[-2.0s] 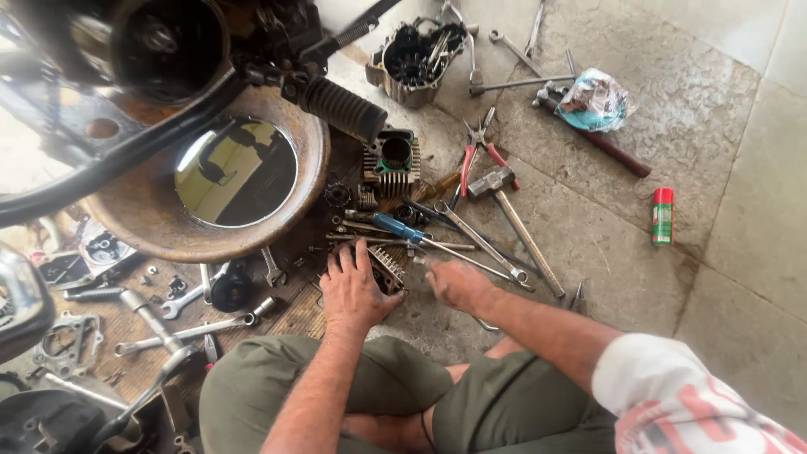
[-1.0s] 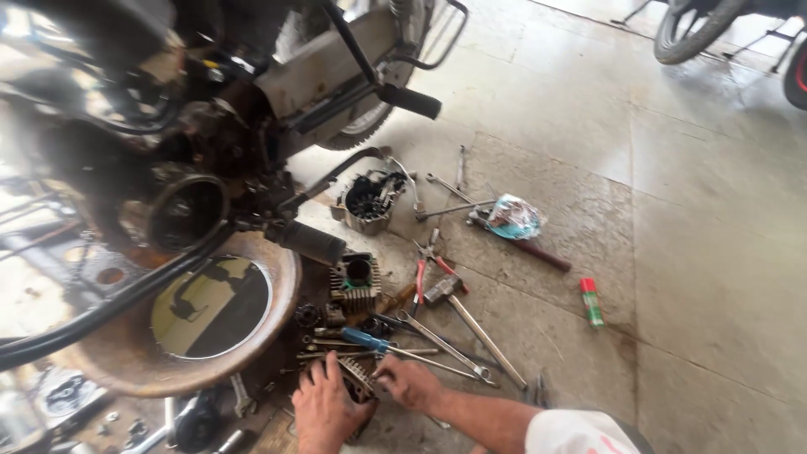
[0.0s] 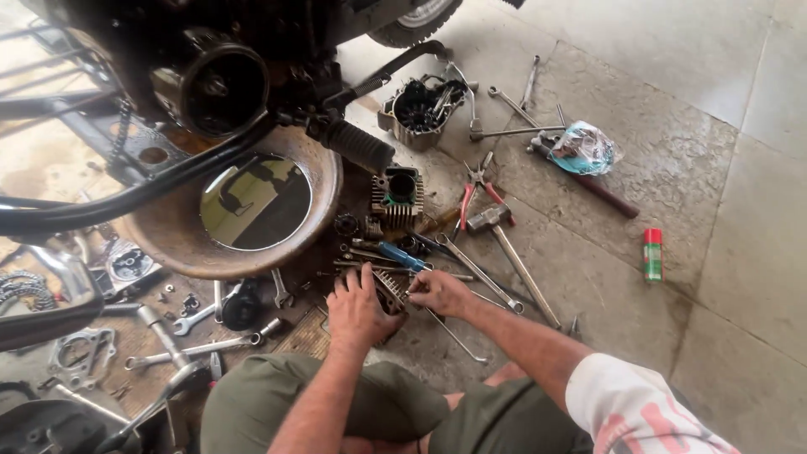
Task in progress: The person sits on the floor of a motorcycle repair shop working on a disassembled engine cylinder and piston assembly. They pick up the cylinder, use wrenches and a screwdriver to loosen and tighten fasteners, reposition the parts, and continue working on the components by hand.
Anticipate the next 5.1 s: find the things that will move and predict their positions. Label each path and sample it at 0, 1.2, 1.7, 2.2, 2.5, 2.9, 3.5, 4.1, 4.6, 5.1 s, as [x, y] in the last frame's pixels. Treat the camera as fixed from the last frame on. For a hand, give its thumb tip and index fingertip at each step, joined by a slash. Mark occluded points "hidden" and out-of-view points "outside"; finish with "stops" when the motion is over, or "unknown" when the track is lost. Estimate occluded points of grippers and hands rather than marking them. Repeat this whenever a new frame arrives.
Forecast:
slim steel ring spanner: [448, 328] [454, 323] [456, 328] [451, 333] [459, 319] [444, 310] [454, 320] [459, 326] [456, 325] [448, 318]

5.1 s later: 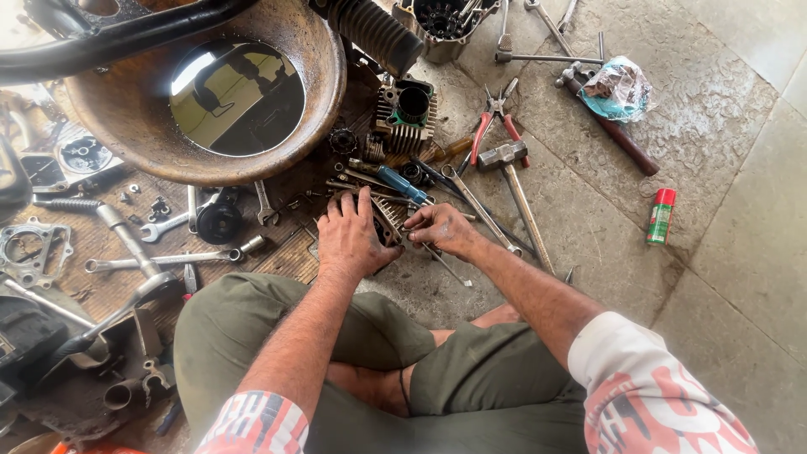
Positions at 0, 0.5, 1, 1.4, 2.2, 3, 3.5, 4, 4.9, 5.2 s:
right hand: [412, 236]/[409, 230] [405, 228]/[405, 230] [411, 234]/[408, 228] [404, 231]/[407, 232] [408, 234]/[409, 230] [402, 229]/[405, 232] [398, 230]/[400, 230] stops

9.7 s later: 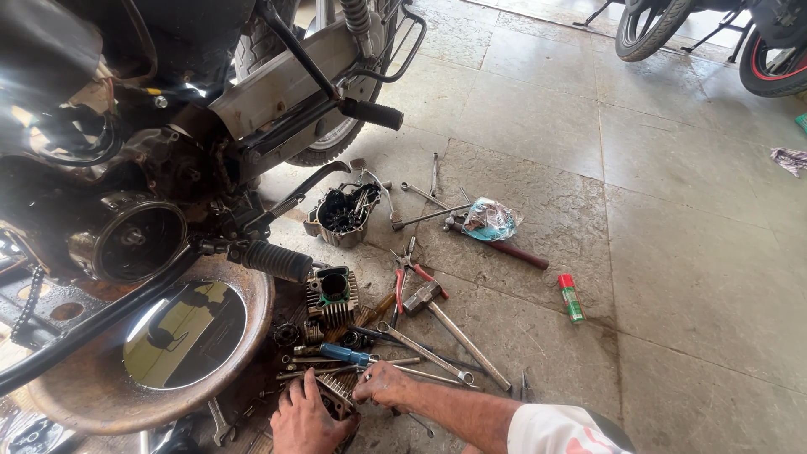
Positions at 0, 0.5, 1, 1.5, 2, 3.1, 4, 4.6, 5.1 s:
left hand: [356, 424]/[304, 369] [337, 414]/[307, 371] [340, 411]/[305, 372] [356, 423]/[304, 372] [359, 422]/[307, 370] stops

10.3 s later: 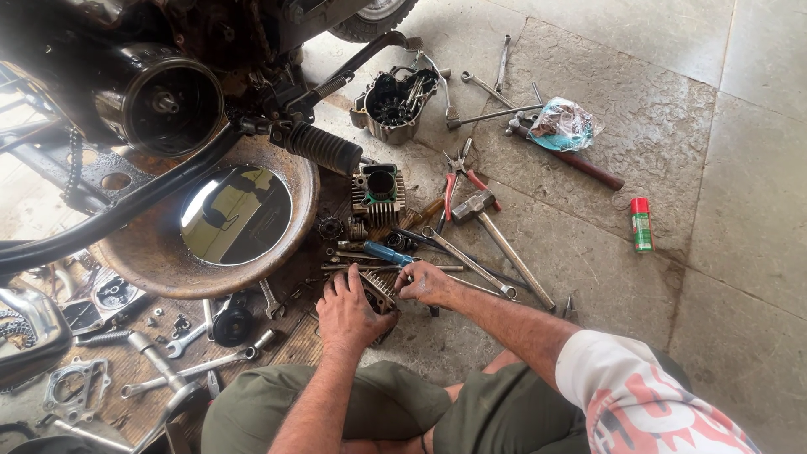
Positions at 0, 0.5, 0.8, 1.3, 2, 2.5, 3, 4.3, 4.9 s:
finned engine cylinder head: [373, 295] [373, 295] [373, 295] [373, 295] [374, 309] [372, 300] [361, 297] [353, 281] [341, 282]
slim steel ring spanner: [438, 299] [444, 284] [453, 265] [464, 272] [452, 249] [448, 255] [413, 301] stops
left hand: [395, 320]/[349, 264] [396, 319]/[349, 264] [397, 319]/[350, 264] [403, 292]/[328, 274] [383, 334]/[365, 276] [360, 345]/[390, 284] [368, 323]/[365, 248] [376, 323]/[361, 268] [376, 322]/[365, 265]
right hand: [400, 299]/[400, 290] [410, 286]/[411, 283] [419, 258]/[419, 250] [422, 254]/[426, 258] [439, 254]/[446, 260] [429, 248]/[436, 264] [398, 310]/[401, 307] [412, 302]/[441, 304] [410, 311]/[427, 312]

